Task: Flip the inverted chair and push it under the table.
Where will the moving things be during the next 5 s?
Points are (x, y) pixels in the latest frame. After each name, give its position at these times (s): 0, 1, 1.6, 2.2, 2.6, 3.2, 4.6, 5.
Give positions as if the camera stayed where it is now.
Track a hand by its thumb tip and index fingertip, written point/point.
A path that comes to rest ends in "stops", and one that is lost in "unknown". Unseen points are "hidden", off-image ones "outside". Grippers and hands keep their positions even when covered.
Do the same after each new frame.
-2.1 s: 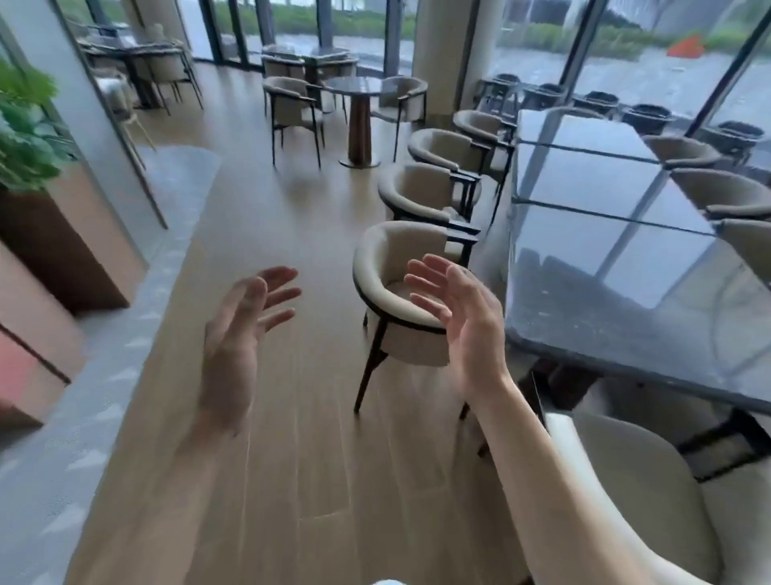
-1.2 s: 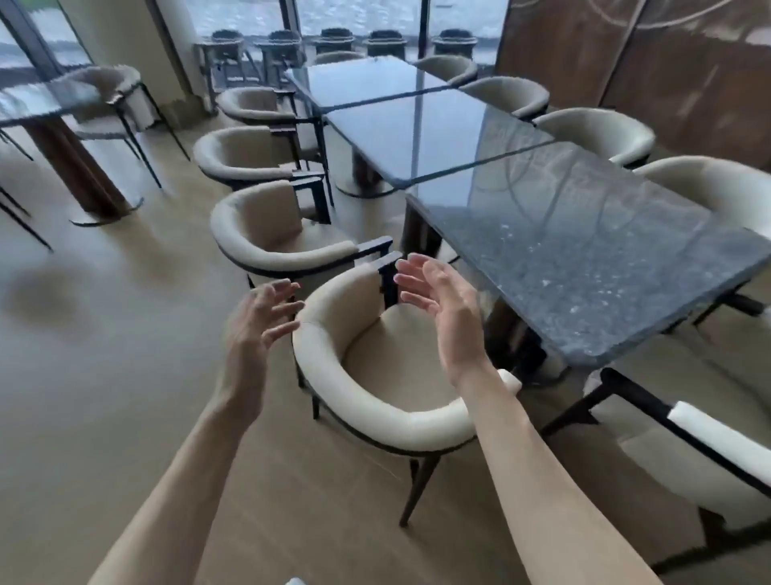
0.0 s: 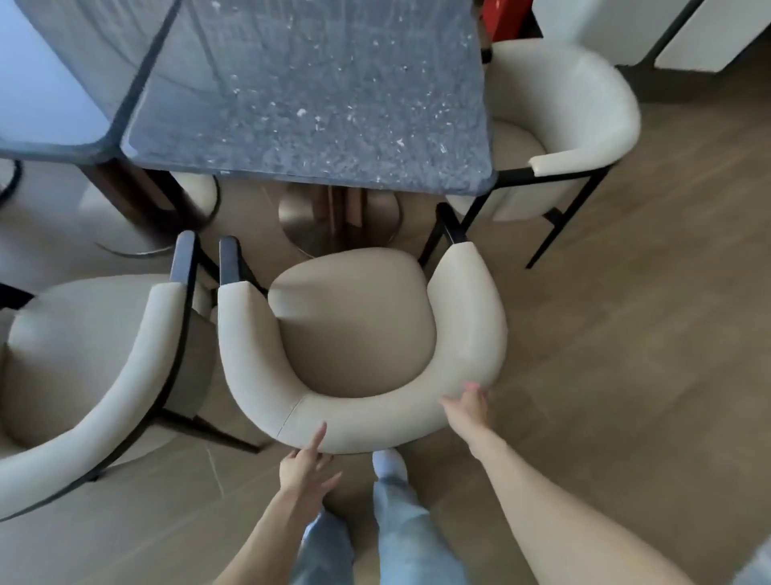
cream armchair with black frame: (358, 344) (363, 334) (356, 329) (354, 325) (360, 334) stops
left hand: (333, 427)/(329, 445) (284, 385)/(272, 391) (317, 385)/(309, 407) (305, 382)/(301, 401) (322, 395)/(316, 409) (316, 393)/(311, 413) outside outside
right hand: (440, 400)/(463, 392) (412, 386)/(425, 405) (367, 388)/(371, 402) (354, 386)/(355, 397) (374, 395)/(376, 408) (375, 391)/(372, 406) outside outside

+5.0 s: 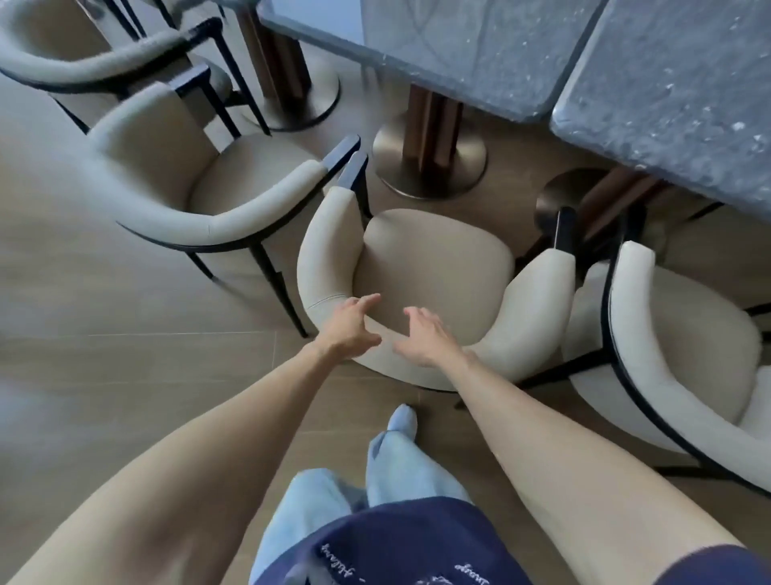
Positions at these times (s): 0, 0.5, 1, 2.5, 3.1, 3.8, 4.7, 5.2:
cream armchair with black frame: (428, 289) (422, 292) (429, 263) (438, 253) stops
cream armchair with black frame: (211, 181) (211, 181) (211, 181) (211, 181) (211, 181) (211, 181) (210, 179) (224, 139)
left hand: (376, 338)/(376, 292) (345, 354)/(373, 321) (353, 308)/(387, 280) (338, 144)/(348, 148) outside outside (104, 202)/(146, 188) (131, 163)/(171, 145)
right hand: (392, 342)/(407, 310) (405, 386)/(416, 338) (410, 340)/(419, 304) (415, 175)/(418, 174) outside/(15, 6) outside (154, 239)/(171, 204) (173, 191)/(188, 160)

